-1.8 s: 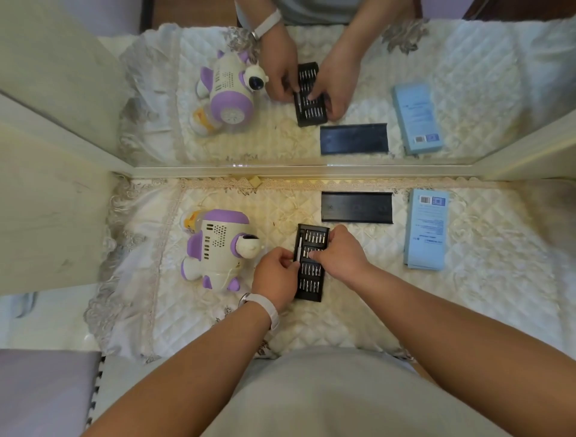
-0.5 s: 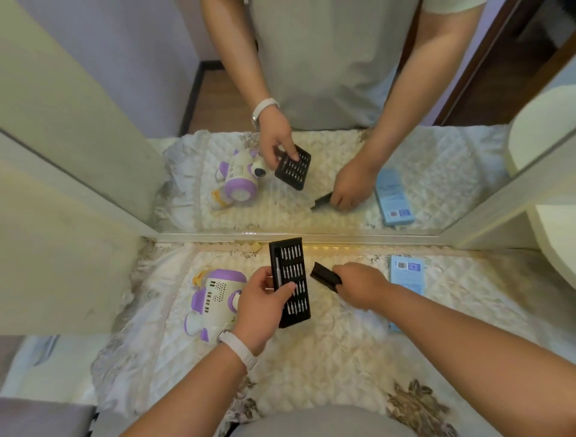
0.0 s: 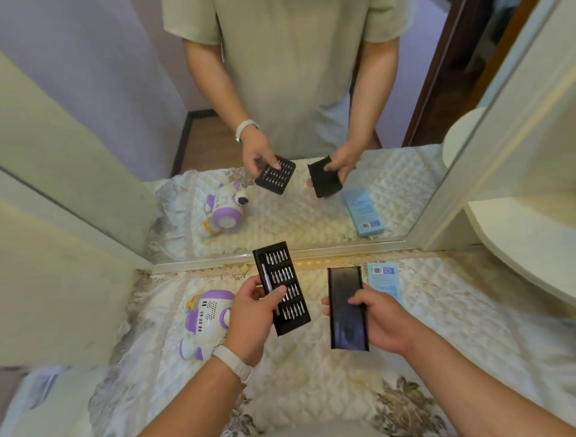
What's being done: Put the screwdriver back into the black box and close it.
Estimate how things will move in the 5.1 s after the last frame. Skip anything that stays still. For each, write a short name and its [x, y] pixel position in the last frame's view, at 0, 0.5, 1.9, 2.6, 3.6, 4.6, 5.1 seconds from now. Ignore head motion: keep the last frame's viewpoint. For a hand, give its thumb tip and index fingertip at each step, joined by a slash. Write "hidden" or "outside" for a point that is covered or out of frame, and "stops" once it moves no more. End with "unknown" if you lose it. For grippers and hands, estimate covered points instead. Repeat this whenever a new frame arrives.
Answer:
black screwdriver bit tray: [282, 288] [285, 272] [269, 222] [283, 236] [279, 267] hidden hidden
black box sliding cover: [347, 308] [376, 306] [376, 271] [366, 267] [379, 256] [335, 304] [338, 299]
left hand: [283, 289]/[278, 279] [286, 270]/[281, 262] [273, 212]/[259, 206] [296, 232]/[280, 211] [261, 249]/[244, 239] [321, 292]/[307, 269] [347, 302]/[341, 289]
right hand: [350, 302]/[333, 288] [374, 273]/[343, 281] [356, 306]/[344, 238] [344, 302]/[325, 231] [399, 239]/[402, 228] [349, 291]/[349, 272] [352, 305]/[352, 308]

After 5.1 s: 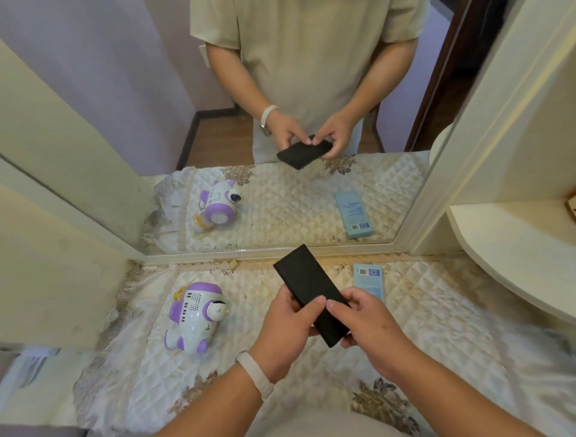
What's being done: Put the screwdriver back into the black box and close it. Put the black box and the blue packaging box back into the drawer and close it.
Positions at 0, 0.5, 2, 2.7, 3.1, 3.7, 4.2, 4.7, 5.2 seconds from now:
black box sliding cover: [312, 295] [309, 283] [228, 356] outside hidden hidden hidden hidden hidden
blue packaging box: [369, 287] [366, 281] [288, 337] hidden hidden hidden hidden hidden hidden
left hand: [321, 298]/[317, 286] [310, 294]/[307, 282] [233, 343]/[233, 325] outside unknown
right hand: [326, 301]/[327, 304] [377, 303]/[387, 302] [302, 313]/[302, 289] outside unknown

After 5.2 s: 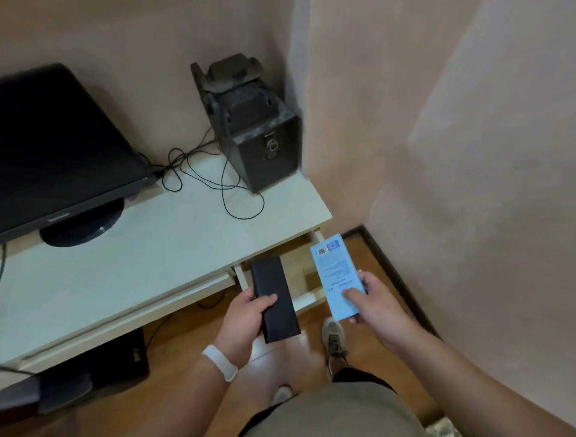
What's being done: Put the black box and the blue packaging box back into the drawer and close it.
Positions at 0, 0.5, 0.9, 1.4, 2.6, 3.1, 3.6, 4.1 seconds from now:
black box sliding cover: [275, 299] [285, 271] [277, 265] [272, 267] [265, 250] [265, 250] hidden hidden
blue packaging box: [338, 277] [324, 246] [301, 242] [293, 251] [291, 237] [291, 237] hidden hidden
white desk drawer: [295, 275] [295, 275] [295, 275] [295, 275] [291, 274] [285, 257] [282, 249] [281, 248]
left hand: [275, 295]/[274, 287] [281, 282]/[278, 280] [276, 276]/[272, 275] [272, 282]/[268, 275] [259, 324]/[251, 318] [247, 282]/[229, 283] [239, 266]/[236, 279] [238, 265]/[233, 278]
right hand: [343, 289]/[344, 280] [328, 266]/[327, 263] [307, 261]/[309, 256] [307, 269]/[305, 263] [347, 281]/[347, 271] [325, 249]/[334, 237] [315, 232]/[325, 228] [314, 231]/[326, 229]

